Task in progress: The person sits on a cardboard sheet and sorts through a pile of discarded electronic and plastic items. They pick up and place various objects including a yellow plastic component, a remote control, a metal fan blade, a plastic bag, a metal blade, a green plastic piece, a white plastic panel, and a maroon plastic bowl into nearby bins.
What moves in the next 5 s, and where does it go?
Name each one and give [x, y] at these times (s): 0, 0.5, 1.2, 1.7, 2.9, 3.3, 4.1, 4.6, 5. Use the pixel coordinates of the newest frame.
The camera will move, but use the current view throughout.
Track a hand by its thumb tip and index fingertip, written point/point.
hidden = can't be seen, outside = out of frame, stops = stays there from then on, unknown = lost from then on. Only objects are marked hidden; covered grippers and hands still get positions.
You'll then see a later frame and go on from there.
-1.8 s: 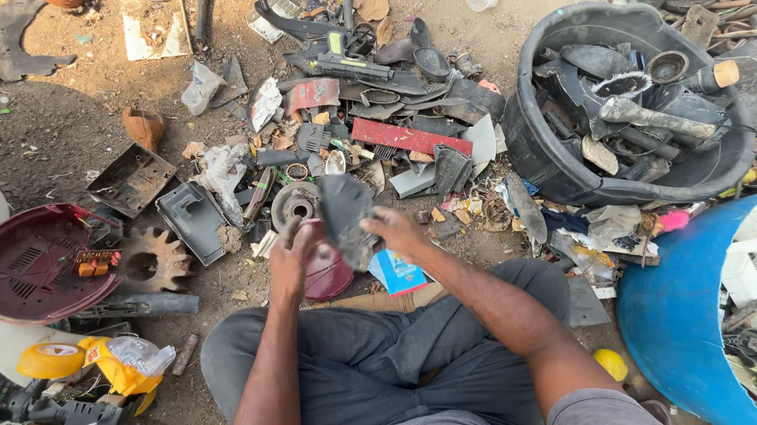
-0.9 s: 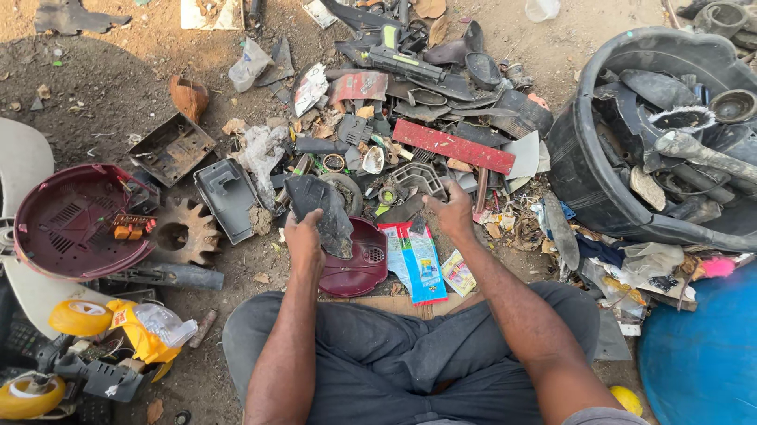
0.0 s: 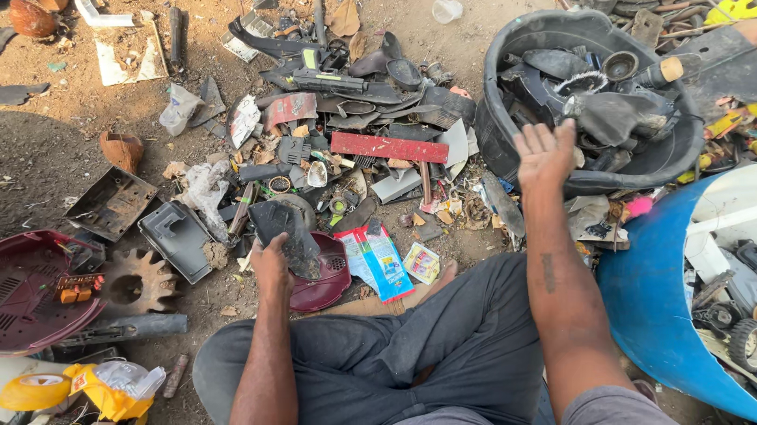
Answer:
dusty black plastic shard: [286, 236] [282, 243] [287, 240] [310, 238] [351, 244] [318, 235] [294, 215] [288, 218] [301, 222]
grey angular plastic housing: [609, 116] [598, 143] hidden hidden hidden hidden hidden hidden hidden
long red plastic strip: [389, 148] [375, 148] [440, 127] hidden hidden hidden hidden hidden hidden
light grey plastic channel piece: [396, 185] [396, 185] [396, 185] [396, 185] [335, 246] [310, 250] [279, 236] [254, 241] [270, 229]
small black ribbed plastic piece: hidden hidden hidden [374, 153] [374, 153] [364, 159] [305, 247] [288, 244] [298, 244]
grey slotted plastic piece: [293, 150] [293, 150] [293, 150] [293, 150] [293, 150] [293, 150] [296, 153] [306, 185] [314, 213]
dark triangular plastic panel: [409, 136] [409, 136] [409, 136] [409, 136] [409, 136] [409, 136] [409, 136] [409, 136] [408, 114]
left hand: [284, 237]/[277, 227] [279, 240]/[273, 231] [284, 237]/[279, 229] [308, 239]/[302, 228] [323, 234]/[329, 231] [292, 235]/[305, 231] [291, 234]/[283, 225] [277, 234]/[267, 222] [292, 233]/[275, 219]
right hand: [546, 126]/[540, 124] [422, 158]/[422, 138] [436, 197]/[434, 185] outside [370, 189]/[374, 180] [360, 184]/[359, 170] [299, 160]/[301, 136] [356, 153]/[358, 144] [421, 116]/[422, 112]

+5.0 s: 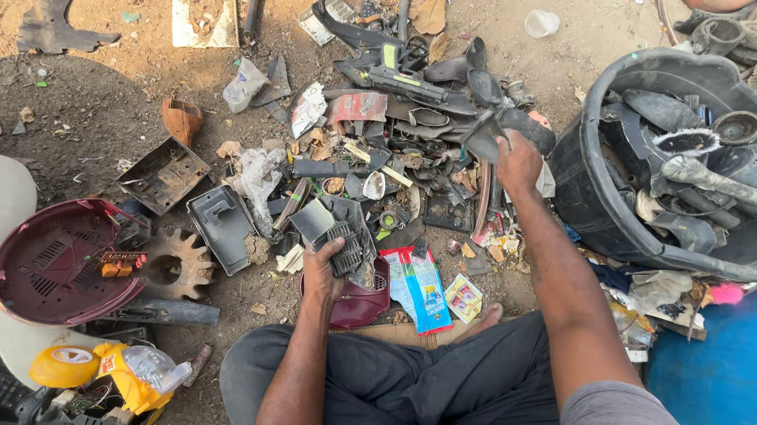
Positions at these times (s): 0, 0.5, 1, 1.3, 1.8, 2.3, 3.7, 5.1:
grey slotted plastic piece: [362, 218] [364, 260] [366, 275] [371, 259] hidden hidden hidden hidden
dark triangular plastic panel: [484, 138] [373, 218] [367, 226] [367, 220] hidden hidden hidden hidden
ribbed black rubber sheet: [529, 128] [529, 128] [519, 117] [426, 196] [368, 246] [263, 344] hidden hidden
dark shoe insole: hidden [484, 138] [514, 83] [449, 67] [383, 93] stops
grey plastic wheel: [330, 216] [330, 216] [330, 216] [330, 216] [330, 216] [330, 216] [407, 248] hidden
small maroon plastic bowl: [352, 295] [352, 295] [352, 295] [352, 295] [352, 295] [352, 295] [352, 295] [421, 237]
left hand: [342, 241]/[327, 221] [359, 244]/[350, 227] [351, 249]/[354, 231] [353, 229]/[364, 223] [351, 271]/[350, 246] [247, 387]/[258, 350] [397, 271]/[416, 259] [312, 234]/[305, 231]
right hand: [499, 144]/[500, 140] [466, 166]/[465, 163] [535, 122]/[534, 120] [461, 186]/[459, 177] [427, 243]/[410, 224] [386, 312]/[378, 300] [429, 271]/[443, 243] [448, 253]/[449, 233]

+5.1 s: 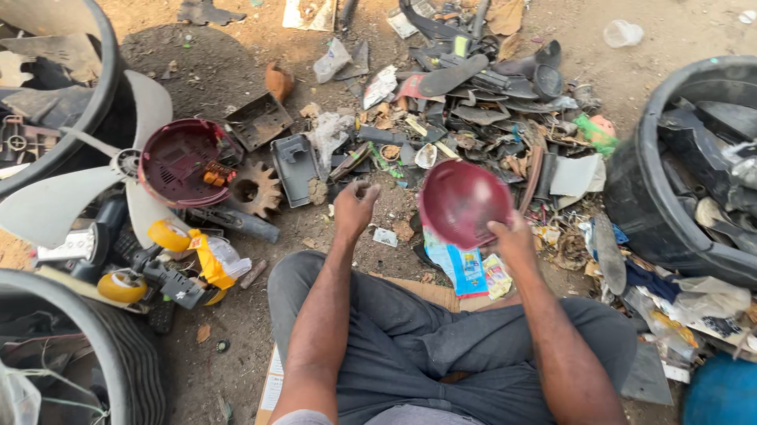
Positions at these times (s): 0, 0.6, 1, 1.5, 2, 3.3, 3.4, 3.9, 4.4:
small maroon plastic bowl: [465, 204] [403, 238] hidden hidden hidden hidden hidden hidden hidden
grey rectangular plastic tray: [297, 169] [297, 169] [297, 169] [319, 142] [440, 198] hidden hidden hidden hidden
crumpled translucent plastic bag: [329, 133] [329, 133] [329, 133] [329, 133] [329, 133] [360, 155] [385, 176] [446, 215] [488, 224]
left hand: [368, 186]/[362, 186] [365, 225]/[366, 211] [112, 171]/[90, 169] [303, 148]/[295, 131] [431, 218]/[435, 205] [412, 189]/[410, 189] [431, 215]/[429, 216] [371, 183]/[373, 180] [410, 224]/[415, 204]
right hand: [489, 226]/[493, 209] [458, 232]/[455, 214] [462, 222]/[462, 208] [439, 229]/[441, 214] [462, 223]/[473, 191] unknown

